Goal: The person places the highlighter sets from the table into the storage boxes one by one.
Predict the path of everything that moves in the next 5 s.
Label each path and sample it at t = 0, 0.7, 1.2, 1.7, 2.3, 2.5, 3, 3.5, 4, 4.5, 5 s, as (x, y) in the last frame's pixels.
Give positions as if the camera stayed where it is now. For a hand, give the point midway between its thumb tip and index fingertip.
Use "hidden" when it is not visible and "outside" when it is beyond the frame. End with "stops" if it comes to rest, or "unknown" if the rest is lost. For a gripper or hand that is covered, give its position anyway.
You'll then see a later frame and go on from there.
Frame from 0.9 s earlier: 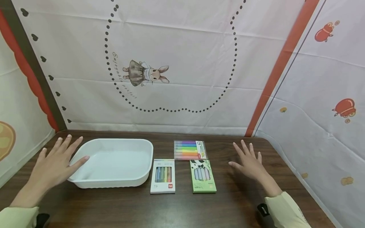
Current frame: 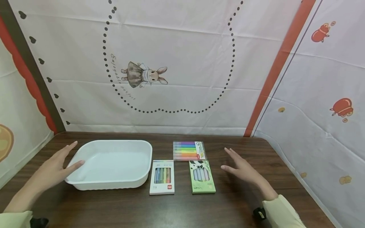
left hand: (76, 151) (78, 153) (78, 154) (78, 158) (79, 160) (79, 162) (79, 164) stops
right hand: (222, 158) (218, 162) (216, 166) (213, 170) (210, 176) (209, 179) (208, 183) (206, 185) (206, 187) stops

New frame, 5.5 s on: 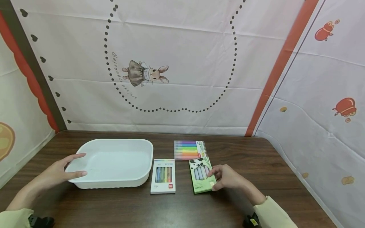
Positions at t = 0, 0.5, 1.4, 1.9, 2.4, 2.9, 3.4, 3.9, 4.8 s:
green cow-print highlighter box: (202, 175) (203, 175) (203, 175) (200, 170) (196, 168) (192, 166) (188, 164) (184, 162) (179, 158)
right hand: (209, 184) (208, 179) (208, 177) (205, 174) (201, 171) (197, 170) (193, 167) (189, 166) (183, 162)

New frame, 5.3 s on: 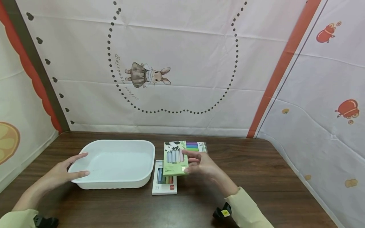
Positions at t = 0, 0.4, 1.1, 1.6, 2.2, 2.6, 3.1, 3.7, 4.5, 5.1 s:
green cow-print highlighter box: (176, 158) (171, 157) (165, 157) (160, 157) (155, 156) (152, 156) (148, 156) (143, 156) (140, 158) (137, 159)
right hand: (180, 162) (176, 161) (170, 161) (165, 161) (160, 160) (157, 159) (153, 159) (147, 159) (142, 160) (138, 160)

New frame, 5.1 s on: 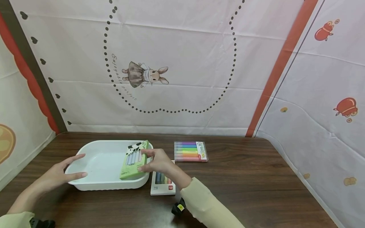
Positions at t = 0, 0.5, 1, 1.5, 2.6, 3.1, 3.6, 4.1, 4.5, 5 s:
green cow-print highlighter box: (135, 160) (135, 161) (135, 161) (130, 163) (132, 167) stops
right hand: (136, 161) (134, 161) (133, 161) (128, 164) (133, 164) (135, 160) (139, 158) (144, 157) (148, 157) (153, 158)

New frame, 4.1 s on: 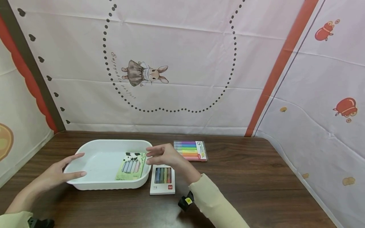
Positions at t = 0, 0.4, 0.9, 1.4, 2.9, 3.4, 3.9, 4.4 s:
right hand: (143, 156) (147, 156) (152, 157) (158, 157) (169, 161) (172, 163) (173, 166) (173, 170)

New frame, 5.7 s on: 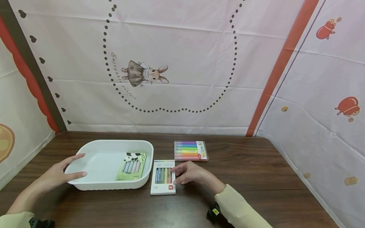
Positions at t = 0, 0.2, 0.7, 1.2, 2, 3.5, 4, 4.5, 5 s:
right hand: (170, 178) (170, 179) (168, 184) (168, 186) (169, 190) (172, 188) (172, 185) (171, 182) (171, 182)

